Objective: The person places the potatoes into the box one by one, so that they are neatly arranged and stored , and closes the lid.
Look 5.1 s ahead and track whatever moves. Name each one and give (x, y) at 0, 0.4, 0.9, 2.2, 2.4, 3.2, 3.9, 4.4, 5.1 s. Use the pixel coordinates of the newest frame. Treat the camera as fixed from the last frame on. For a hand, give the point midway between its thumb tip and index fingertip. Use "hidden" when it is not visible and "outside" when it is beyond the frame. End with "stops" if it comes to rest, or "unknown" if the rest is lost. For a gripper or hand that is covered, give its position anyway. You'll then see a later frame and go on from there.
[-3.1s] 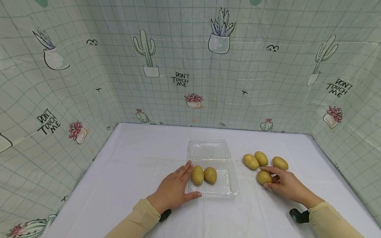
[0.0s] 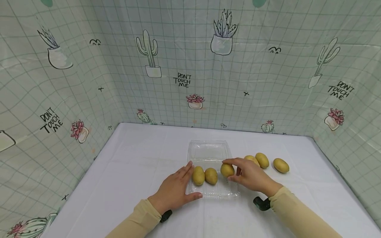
right hand: (226, 170) (224, 172) (223, 174) (227, 170) (230, 169) (253, 168) (273, 165) (281, 161) (279, 165)

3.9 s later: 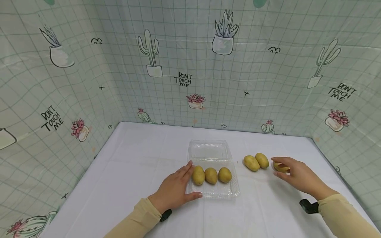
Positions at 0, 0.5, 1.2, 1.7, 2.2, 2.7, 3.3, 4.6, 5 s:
yellow potato: (281, 166) (281, 166) (281, 166) (281, 166) (281, 166) (282, 166) (285, 162) (252, 161) (238, 163)
right hand: (273, 165) (281, 161) (278, 165) (278, 165) (277, 164) (278, 164) (281, 160) (250, 159) (237, 163)

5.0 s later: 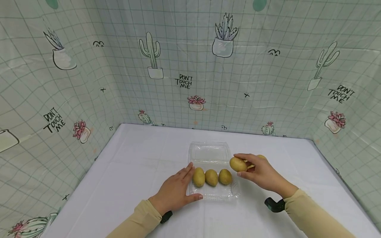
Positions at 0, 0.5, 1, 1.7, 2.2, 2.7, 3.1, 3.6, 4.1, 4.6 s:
yellow potato: (239, 165) (223, 175) (210, 183) (205, 188) (204, 188) (203, 189) stops
right hand: (237, 165) (221, 173) (208, 182) (204, 186) (204, 186) (204, 186) (203, 186) (205, 186) (214, 181) (233, 173)

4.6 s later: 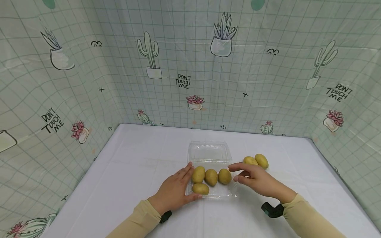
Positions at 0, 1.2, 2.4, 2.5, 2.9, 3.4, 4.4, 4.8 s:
right hand: (232, 173) (269, 159) (260, 159) (259, 159) (259, 159) (259, 160) (264, 159) (264, 158)

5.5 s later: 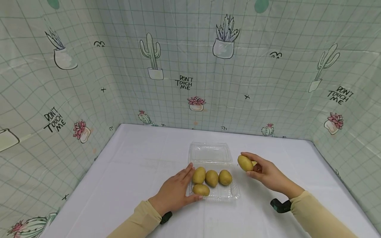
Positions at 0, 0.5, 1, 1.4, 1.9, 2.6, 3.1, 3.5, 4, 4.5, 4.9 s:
yellow potato: (245, 163) (232, 170) (223, 178) (218, 185) (215, 187) stops
right hand: (244, 163) (231, 170) (221, 177) (216, 183) (214, 187) (215, 186) stops

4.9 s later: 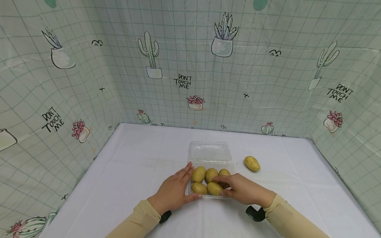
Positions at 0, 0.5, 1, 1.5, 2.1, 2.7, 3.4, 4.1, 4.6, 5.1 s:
yellow potato: (252, 164) (252, 164) (252, 164) (252, 164) (252, 164) (252, 164) (251, 164) (248, 164) (242, 163) (230, 175)
right hand: (217, 186) (218, 185) (228, 176) (248, 163) (257, 160) (251, 161) (249, 162) (247, 162) (241, 162) (229, 173)

